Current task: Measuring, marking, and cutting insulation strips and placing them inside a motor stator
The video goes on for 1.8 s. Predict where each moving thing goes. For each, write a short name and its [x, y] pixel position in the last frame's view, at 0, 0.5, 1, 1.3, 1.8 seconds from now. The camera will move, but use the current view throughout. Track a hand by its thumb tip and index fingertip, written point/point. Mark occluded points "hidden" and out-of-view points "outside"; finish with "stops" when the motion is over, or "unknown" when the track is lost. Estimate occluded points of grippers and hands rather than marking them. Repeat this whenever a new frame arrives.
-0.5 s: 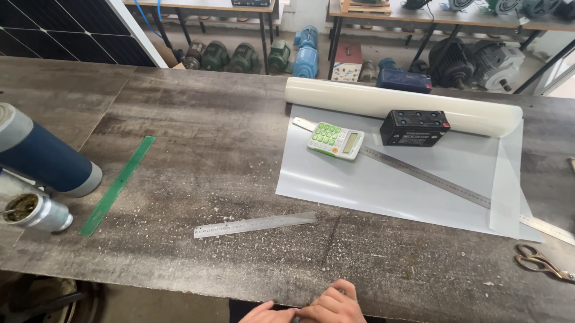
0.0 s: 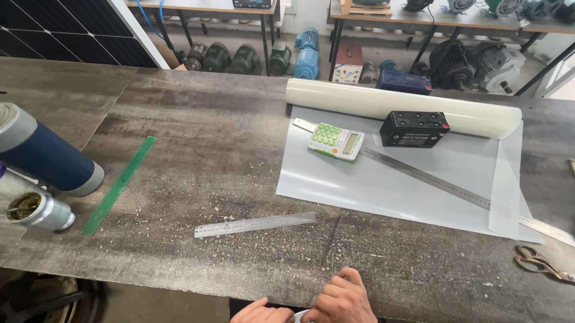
white insulation strip: [299, 317] outside [305, 322] [295, 312] [250, 322]
left hand: [295, 317]/outside [298, 305]/[298, 322] [288, 311]/[293, 321] [293, 302]/[289, 303] [298, 301]/[308, 314]
right hand: [303, 317]/[329, 310] [309, 311]/[307, 307] [305, 312]/[316, 307] [312, 307]/[311, 303] [317, 302]/[323, 303]

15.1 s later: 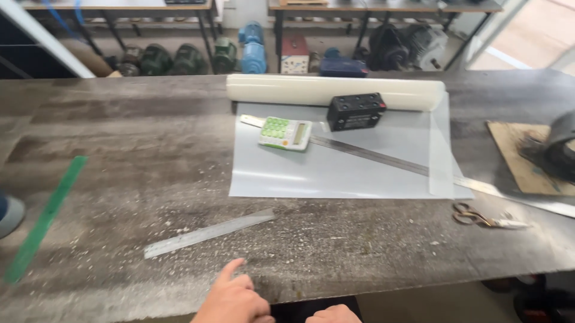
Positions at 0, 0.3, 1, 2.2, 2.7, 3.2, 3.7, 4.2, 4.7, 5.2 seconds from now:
white insulation strip: hidden hidden [249, 262] [243, 295] [241, 288] [247, 315] outside outside outside outside
bronze-handled metal scissors: [487, 220] [487, 220] [487, 220] [476, 274] outside [297, 265] [299, 265] [290, 316] [276, 318] [278, 322]
left hand: [274, 318]/[258, 321] [247, 290]/[249, 306] [248, 278]/[239, 241] [270, 306]/[260, 276] [270, 293]/[258, 267] [272, 317]/[268, 290] outside [260, 302]/[271, 313] [264, 303]/[270, 302] [262, 306]/[268, 314]

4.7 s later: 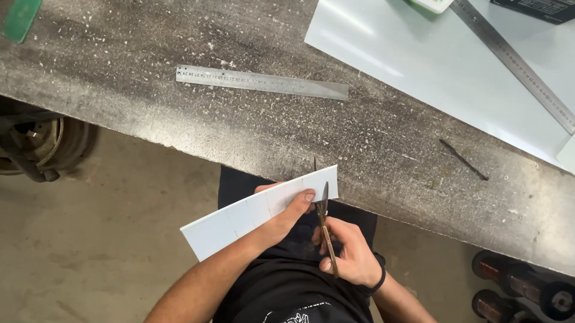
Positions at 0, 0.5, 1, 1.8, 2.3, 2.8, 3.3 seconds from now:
bronze-handled metal scissors: [323, 215] [321, 220] [320, 214] [322, 214] [324, 206] [343, 185] [316, 217]
left hand: [312, 193]/[315, 192] [311, 198]/[312, 205] [308, 192]/[317, 185] [310, 193]/[315, 199] [310, 189]/[318, 200] [307, 206]/[315, 202] [306, 192]/[307, 192]
right hand: [324, 263]/[317, 243] [323, 267]/[320, 248] [321, 263]/[321, 249] [319, 260]/[324, 251] [319, 247]/[324, 245] [327, 225]/[326, 222] [317, 258]/[315, 246]

